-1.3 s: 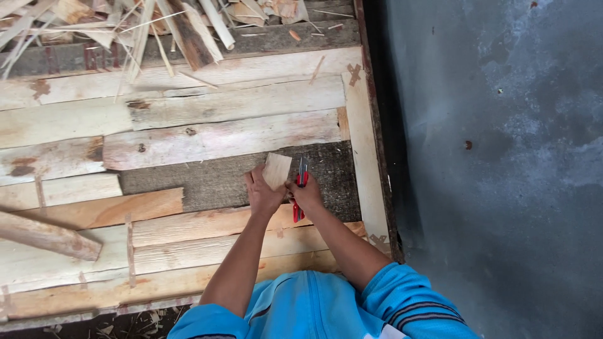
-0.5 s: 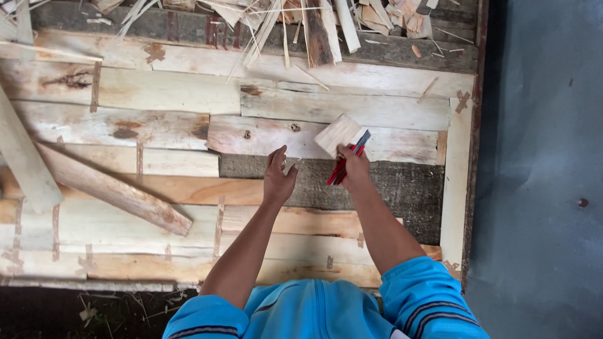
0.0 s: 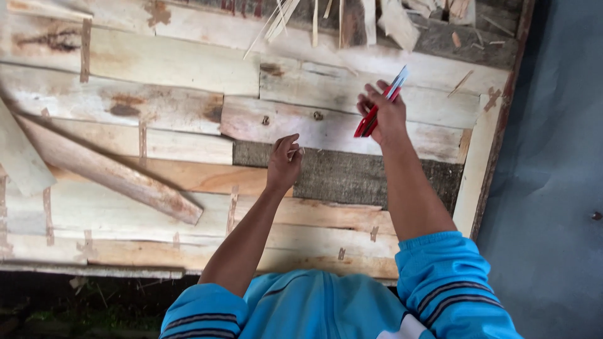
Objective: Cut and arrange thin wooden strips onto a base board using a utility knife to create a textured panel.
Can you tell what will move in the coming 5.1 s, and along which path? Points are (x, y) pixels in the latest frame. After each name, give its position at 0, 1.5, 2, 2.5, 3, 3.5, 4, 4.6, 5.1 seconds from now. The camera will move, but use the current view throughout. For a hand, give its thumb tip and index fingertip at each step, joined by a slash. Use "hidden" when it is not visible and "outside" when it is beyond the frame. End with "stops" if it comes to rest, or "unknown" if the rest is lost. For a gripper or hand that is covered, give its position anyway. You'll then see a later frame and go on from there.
red utility knife: (381, 104) (306, 245) (191, 215) (177, 202) (195, 200) (308, 218) (369, 224) (373, 218) (378, 213)
pale cream wood strip: (17, 151) (17, 151) (17, 151) outside (132, 100) (330, 190) (396, 203) (397, 196) (398, 195)
long pinkish-brown wood strip: (104, 169) (104, 169) (51, 135) (37, 139) (95, 181) stops
left hand: (295, 150)/(297, 134) (234, 260)/(234, 254) (98, 231)/(95, 224) (40, 184)/(50, 184) (120, 190)/(122, 190) (232, 206)/(236, 208) (301, 202)/(298, 200) (304, 199)/(297, 198) (310, 201)/(306, 178)
right hand: (369, 92)/(379, 85) (291, 248)/(295, 235) (171, 221)/(191, 199) (159, 204)/(170, 190) (177, 189)/(193, 177) (305, 204)/(316, 201) (367, 209)/(373, 212) (368, 204)/(374, 205) (368, 203)/(374, 200)

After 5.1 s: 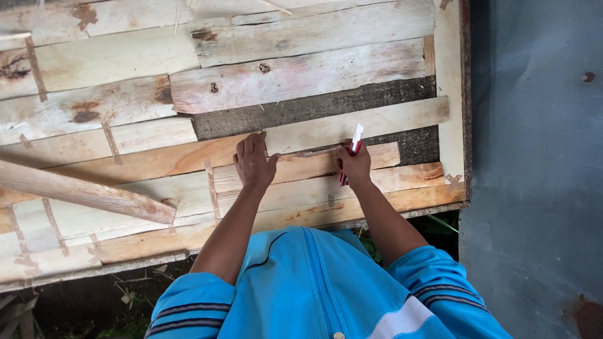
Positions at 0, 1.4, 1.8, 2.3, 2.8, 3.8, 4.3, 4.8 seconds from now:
red utility knife: (351, 153) (381, 165) (427, 144) (429, 139) (424, 140) (426, 142) (423, 145) (435, 148)
left hand: (276, 157)/(264, 136) (298, 154)/(304, 129) (354, 168)/(346, 133) (353, 166)/(344, 133) (351, 166)/(343, 132) (350, 167)/(337, 134) (349, 168)/(331, 136) (348, 168)/(331, 136)
right hand: (338, 145)/(345, 142) (375, 150)/(384, 146) (421, 131)/(427, 126) (422, 126)/(427, 122) (431, 121)/(426, 125) (422, 128)/(423, 132) (417, 131)/(417, 134) (434, 135)/(435, 136)

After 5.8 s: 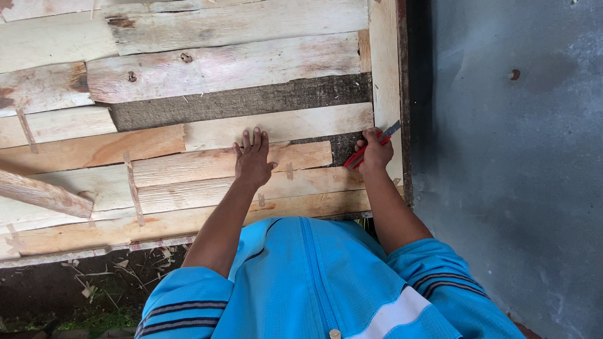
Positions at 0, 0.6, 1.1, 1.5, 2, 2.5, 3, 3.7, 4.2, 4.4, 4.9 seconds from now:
red utility knife: (371, 146) (374, 146) (372, 148) (373, 144) (372, 141) (372, 143) (373, 142) (333, 127) (291, 136) stops
left hand: (276, 164)/(265, 134) (275, 164)/(264, 134) (275, 164)/(265, 134) (275, 163)/(266, 134) (275, 164)/(265, 134) (275, 164)/(268, 135) (276, 164)/(269, 135) (274, 164)/(268, 134) (243, 154)/(241, 133) (181, 149)/(172, 126) (178, 152)/(175, 129)
right hand: (369, 131)/(372, 128) (370, 131)/(374, 130) (367, 132)/(375, 133) (369, 128)/(376, 131) (367, 125)/(379, 131) (367, 126)/(377, 133) (366, 125)/(375, 132) (319, 126)/(325, 121) (275, 134)/(286, 132) stops

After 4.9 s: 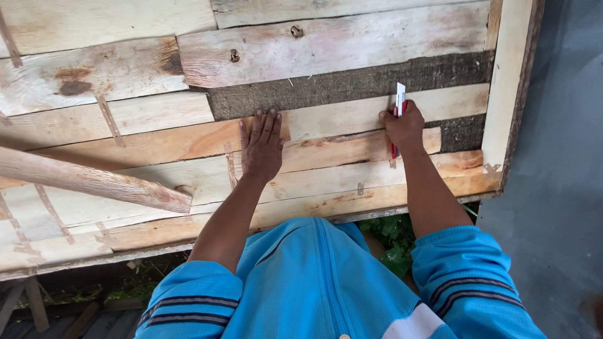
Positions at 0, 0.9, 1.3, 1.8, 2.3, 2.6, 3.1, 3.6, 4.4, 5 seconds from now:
red utility knife: (398, 119) (397, 117) (350, 133) (285, 137) (285, 133) (289, 134) (282, 130) (280, 128) (287, 162) (281, 130)
right hand: (383, 113)/(394, 110) (380, 114)/(393, 109) (344, 120)/(349, 120) (279, 147)/(285, 151) (280, 145)/(286, 146) (284, 142)/(289, 145) (278, 141)/(285, 143) (277, 141)/(284, 140) (283, 172)/(288, 172) (278, 141)/(285, 142)

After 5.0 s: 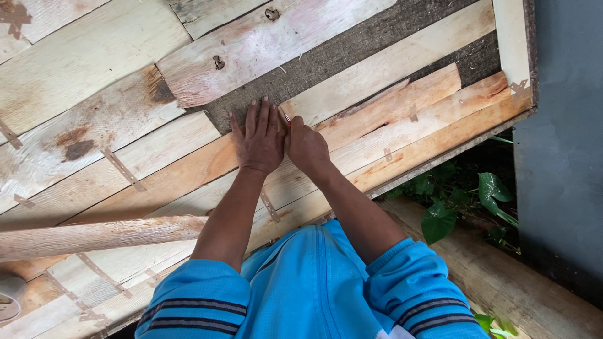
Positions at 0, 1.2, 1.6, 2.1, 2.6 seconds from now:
red utility knife: (287, 121) (301, 141) (303, 148) (287, 119) (286, 116)
right hand: (288, 133)/(295, 132) (301, 153)/(306, 151) (305, 161)/(310, 161) (290, 131)/(296, 129) (286, 129)/(293, 127)

